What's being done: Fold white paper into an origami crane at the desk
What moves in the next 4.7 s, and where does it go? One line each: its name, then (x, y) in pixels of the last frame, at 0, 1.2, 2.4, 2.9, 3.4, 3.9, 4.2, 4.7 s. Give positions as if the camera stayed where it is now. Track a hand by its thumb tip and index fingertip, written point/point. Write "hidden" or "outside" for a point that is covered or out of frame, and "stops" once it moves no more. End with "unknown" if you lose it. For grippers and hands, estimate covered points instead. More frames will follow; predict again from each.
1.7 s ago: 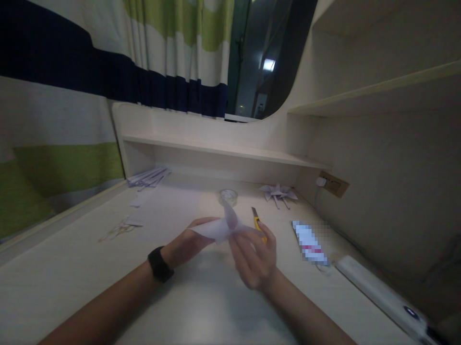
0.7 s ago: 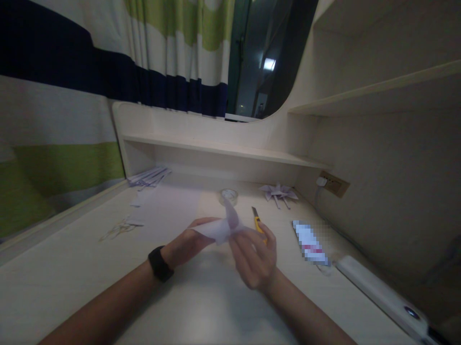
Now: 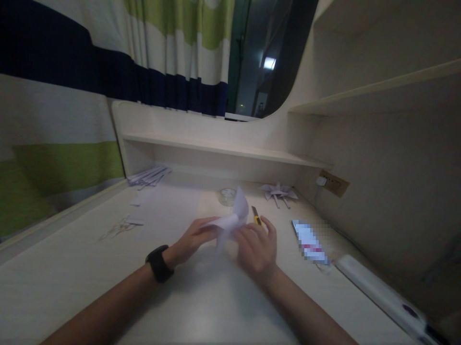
white paper pinwheel: (230, 221) (231, 231) (230, 236) (229, 239) (230, 239) (229, 235) (225, 231) (226, 228)
left hand: (220, 232)/(229, 224) (225, 226)/(221, 235) (226, 229)/(224, 239) (225, 229)/(221, 242) (225, 228)/(220, 241) (224, 226)/(220, 237) (224, 229)/(222, 236) (225, 235)/(228, 233)
right hand: (241, 238)/(233, 235) (239, 230)/(235, 231) (235, 238)/(235, 245) (234, 239)/(232, 245) (235, 238)/(231, 243) (235, 236)/(228, 240) (232, 239)/(227, 230) (232, 237)/(229, 236)

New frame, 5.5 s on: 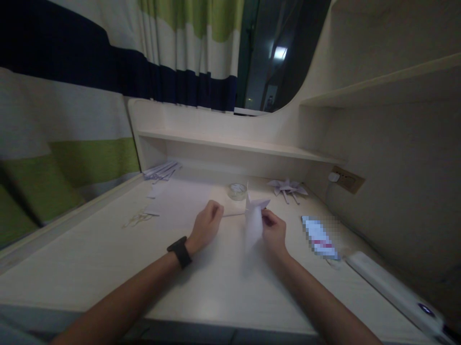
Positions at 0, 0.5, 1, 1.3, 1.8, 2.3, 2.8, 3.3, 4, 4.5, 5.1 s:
white paper pinwheel: (254, 216) (267, 206) (262, 207) (249, 211) (248, 213) (246, 216) (246, 216) (246, 217) (246, 217) (246, 216) (250, 220)
rolled white paper stick: (232, 215) (232, 214) (232, 213) (232, 212) (232, 220) (224, 236) (224, 237) (227, 233) (232, 232) (231, 234) hidden
left hand: (222, 208)/(221, 215) (244, 213)/(242, 213) (240, 212)/(239, 211) (238, 211)/(237, 215) (238, 212)/(241, 220) (237, 213)/(241, 222) (236, 214)/(242, 214) (236, 217)/(243, 217) (236, 220)/(242, 217) (236, 217)/(239, 218) (238, 223)/(244, 222)
right hand: (259, 218)/(254, 216) (271, 211)/(268, 207) (266, 211)/(262, 210) (253, 219)/(251, 222) (250, 222)/(249, 226) (249, 222)/(248, 227) (248, 222)/(247, 227) (248, 223)/(247, 227) (248, 225)/(247, 229) (248, 227)/(246, 228) (254, 230)/(251, 229)

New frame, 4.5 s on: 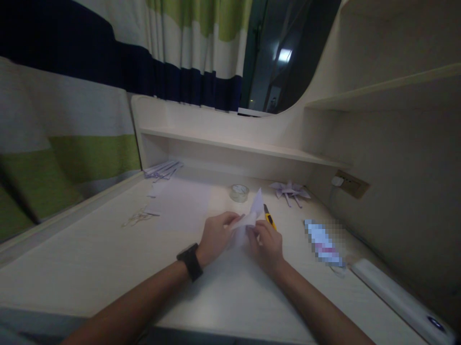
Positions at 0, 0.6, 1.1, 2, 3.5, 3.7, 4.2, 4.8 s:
white paper pinwheel: (250, 218) (254, 223) (257, 223) (263, 210) (247, 199) (249, 199) (235, 196) (244, 192)
rolled white paper stick: (234, 237) hidden hidden (244, 227) (238, 223) (236, 224) (237, 225) (245, 217)
left hand: (240, 220)/(243, 221) (242, 227)/(248, 225) (246, 225)/(245, 219) (243, 223)/(248, 214) (244, 230)/(246, 224) (244, 232)/(245, 228) (239, 223)/(241, 220) (232, 209)/(234, 208)
right hand: (251, 231)/(249, 231) (258, 234)/(255, 233) (257, 232)/(256, 226) (265, 216)/(263, 218) (241, 231)/(238, 221) (242, 233)/(236, 225) (237, 232)/(235, 233) (243, 228)/(241, 230)

